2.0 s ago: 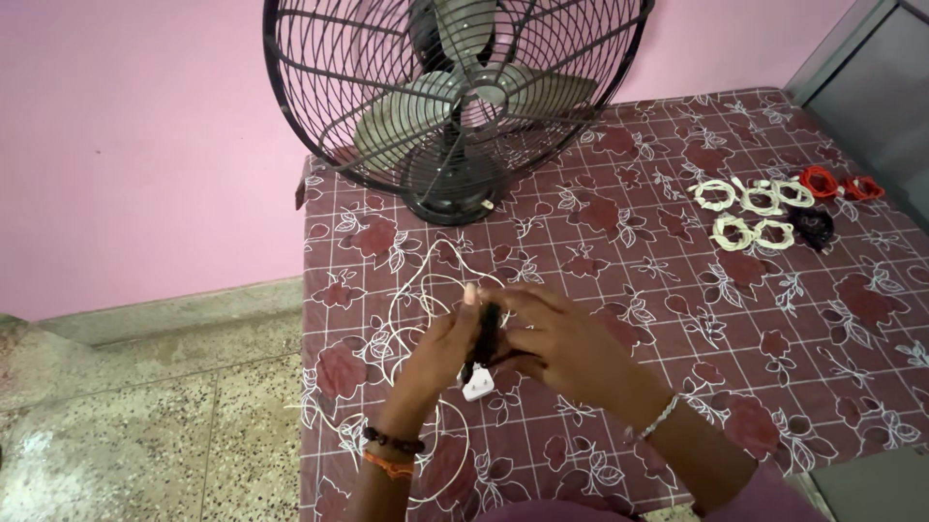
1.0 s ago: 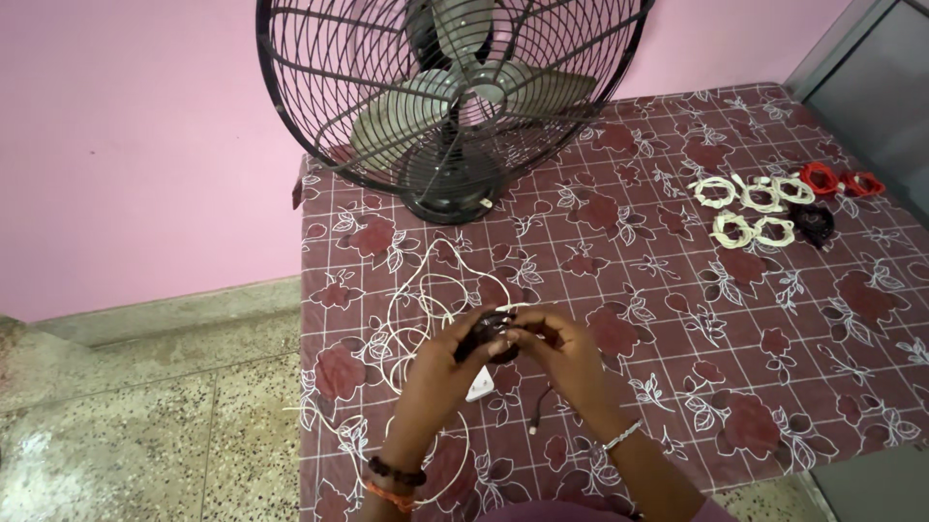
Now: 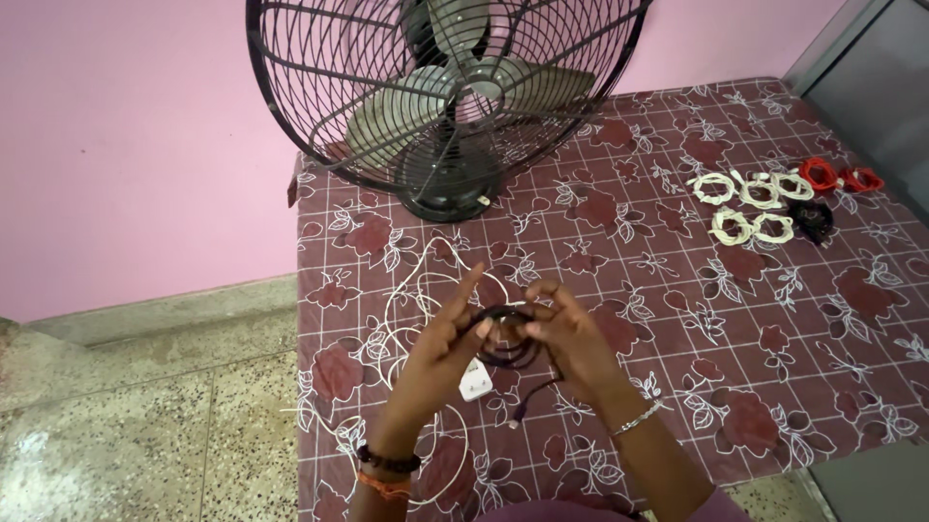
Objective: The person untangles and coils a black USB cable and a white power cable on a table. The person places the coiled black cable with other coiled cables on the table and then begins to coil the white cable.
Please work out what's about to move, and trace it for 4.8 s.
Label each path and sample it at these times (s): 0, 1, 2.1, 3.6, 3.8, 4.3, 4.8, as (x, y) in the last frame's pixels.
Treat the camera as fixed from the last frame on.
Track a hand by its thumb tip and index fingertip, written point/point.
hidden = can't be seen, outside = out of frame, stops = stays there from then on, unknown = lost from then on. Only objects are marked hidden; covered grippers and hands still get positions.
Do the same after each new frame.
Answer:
black USB cable: (505, 336) (505, 321) (497, 340) (485, 319) (488, 322) (486, 325) (500, 292)
left hand: (491, 329)/(479, 266) (469, 308)/(480, 270) (476, 322)/(473, 264) (460, 298)/(464, 252) (462, 302)/(471, 254) (460, 299)/(468, 262) (433, 302)/(434, 273)
right hand: (526, 325)/(526, 296) (526, 320)/(515, 294) (522, 316)/(504, 297) (495, 335)/(487, 274) (505, 328)/(495, 283) (509, 328)/(494, 290) (555, 283)/(545, 273)

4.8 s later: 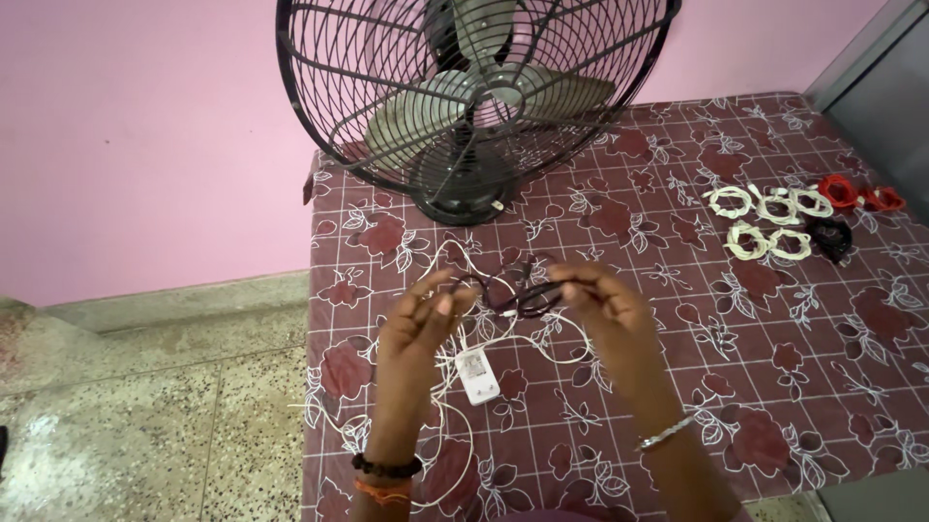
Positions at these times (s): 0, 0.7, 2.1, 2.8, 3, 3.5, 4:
black USB cable: (511, 297) (421, 304) (478, 363) (493, 370) (493, 366) (498, 365) (509, 358)
left hand: (443, 305)/(445, 277) (365, 294)/(376, 274) (459, 347)/(456, 311) (480, 366)/(496, 331) (470, 360)/(501, 359) (472, 364)/(493, 400) (492, 362)/(529, 356)
right hand: (566, 291)/(556, 280) (586, 355)/(585, 334) (495, 376)/(488, 360) (499, 363)/(497, 353) (503, 357)/(509, 343) (514, 347)/(504, 337) (532, 325)/(519, 327)

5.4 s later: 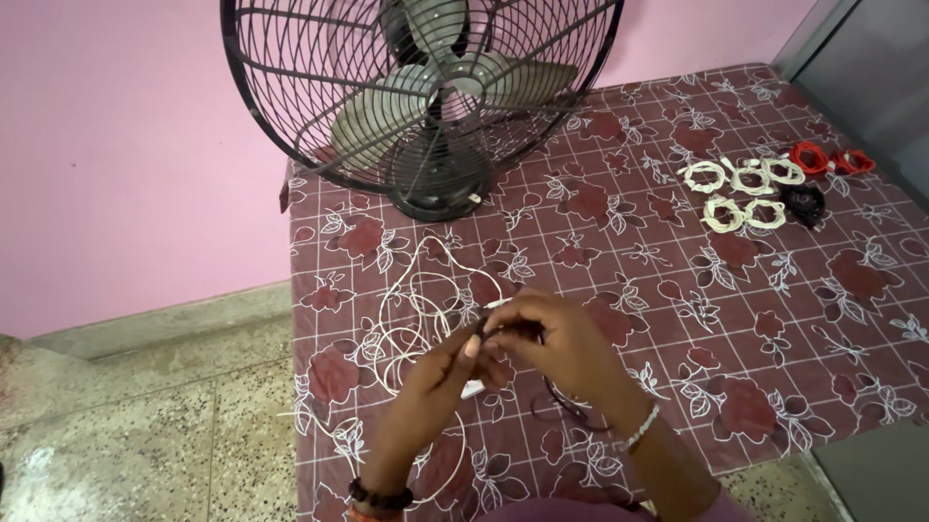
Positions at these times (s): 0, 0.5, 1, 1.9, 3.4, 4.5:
black USB cable: (486, 331) (477, 324) (454, 321) (453, 338) (467, 330) (461, 331)
left hand: (475, 342)/(502, 343) (453, 336)/(485, 320) (433, 324)/(454, 290) (440, 322)/(464, 308) (434, 355)/(466, 312) (469, 328)/(473, 320)
right hand: (488, 343)/(487, 329) (490, 302)/(485, 296) (489, 351)/(477, 340) (490, 383)/(477, 380) (500, 319)/(495, 325) (488, 387)/(486, 363)

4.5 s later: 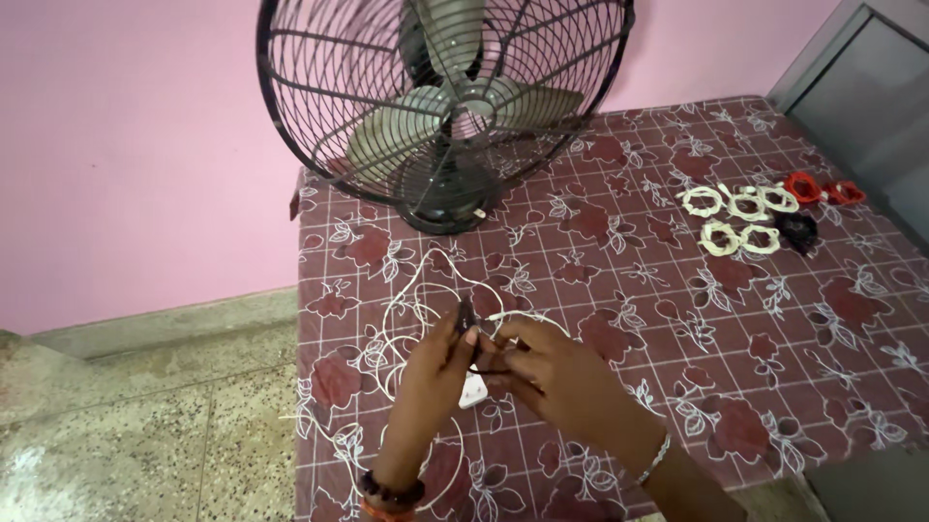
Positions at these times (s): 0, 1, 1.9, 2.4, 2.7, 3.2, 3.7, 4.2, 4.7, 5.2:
black USB cable: (467, 334) (498, 324) (495, 334) (486, 327) (478, 338) (486, 337) (478, 334) (491, 330) (517, 294) (547, 288)
left hand: (474, 331)/(478, 324) (477, 316)/(482, 311) (486, 327)/(487, 324) (477, 325)/(479, 335) (463, 323)/(462, 306) (473, 322)/(477, 302) (466, 326)/(460, 298) (451, 322)/(474, 306) (401, 314)/(406, 293) (328, 314)/(329, 296)
right hand: (492, 387)/(491, 364) (507, 335)/(507, 330) (516, 308)/(497, 289) (483, 330)/(481, 293) (499, 332)/(489, 299) (510, 335)/(504, 301) (494, 335)/(485, 303) (515, 311)/(513, 295) (590, 284)/(593, 279) (727, 265)/(714, 268)

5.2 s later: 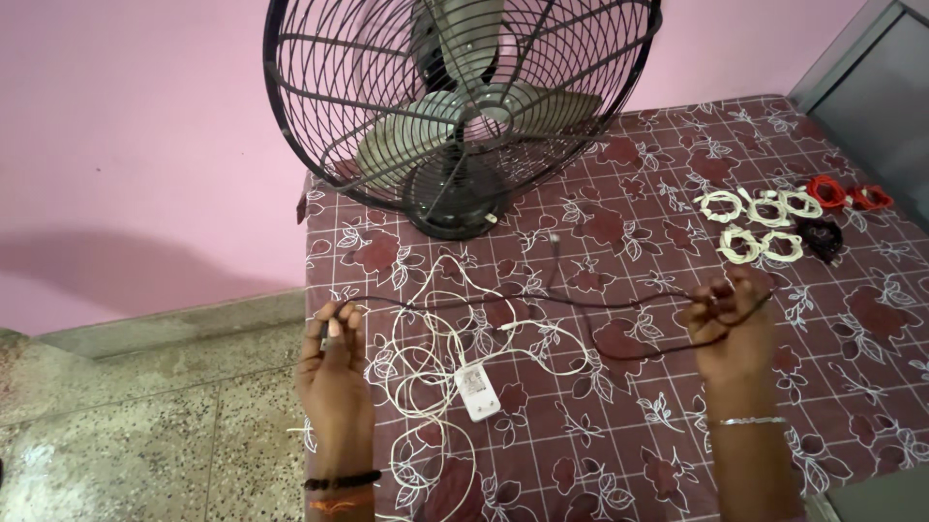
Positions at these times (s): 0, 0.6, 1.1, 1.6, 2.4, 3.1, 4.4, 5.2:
black USB cable: (559, 302) (511, 344) (509, 324) (484, 338) (484, 367) (493, 318) (466, 355) (497, 344)
left hand: (333, 328)/(334, 309) (484, 324)/(488, 317) (471, 354)/(480, 341) (457, 343)/(485, 333) (439, 313)/(447, 291) (461, 332)/(500, 321) (461, 321)/(481, 315) (488, 358)/(509, 326)
right hand: (748, 277)/(734, 280) (539, 361)/(537, 293) (524, 306)/(500, 280) (506, 328)/(490, 305) (513, 395)/(508, 377) (517, 298)/(506, 282) (493, 402)/(496, 386) (518, 332)/(499, 320)

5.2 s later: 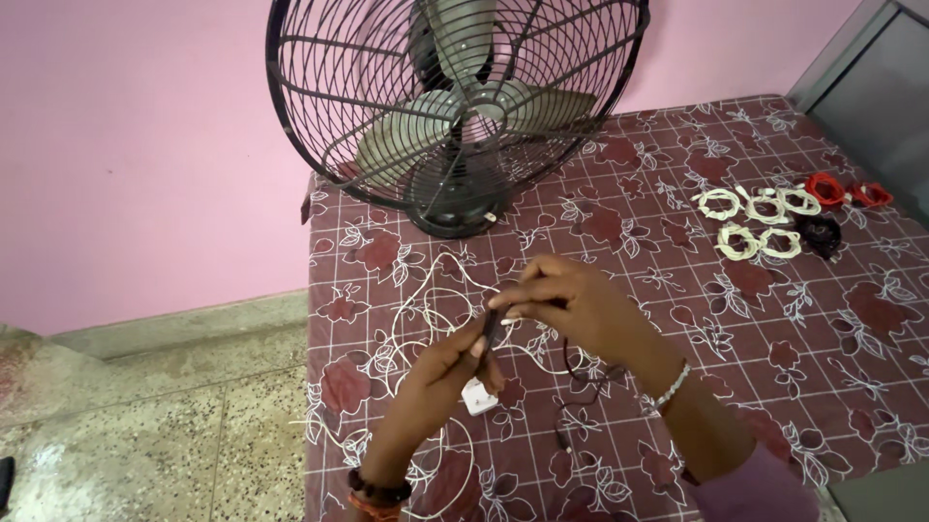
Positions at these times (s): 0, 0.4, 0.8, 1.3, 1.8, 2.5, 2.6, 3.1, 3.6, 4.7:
black USB cable: (491, 331) (478, 339) (476, 336) (463, 336) (464, 331) (492, 335) (497, 337) (501, 346) (488, 349) (505, 353)
left hand: (482, 345)/(503, 313) (462, 336)/(494, 332) (447, 334)/(480, 314) (462, 321)/(477, 304) (469, 340)/(460, 313) (485, 342)/(508, 341) (491, 349)/(511, 337) (477, 341)/(505, 337) (465, 341)/(492, 343) (492, 351)/(524, 334)
right hand: (511, 319)/(493, 307) (494, 308)/(474, 291) (505, 301)/(487, 309) (493, 377)/(483, 361) (506, 377)/(505, 357) (507, 326)/(499, 316) (508, 325)/(497, 314) (509, 304)/(488, 294) (507, 337)/(492, 312) (533, 291)/(524, 294)

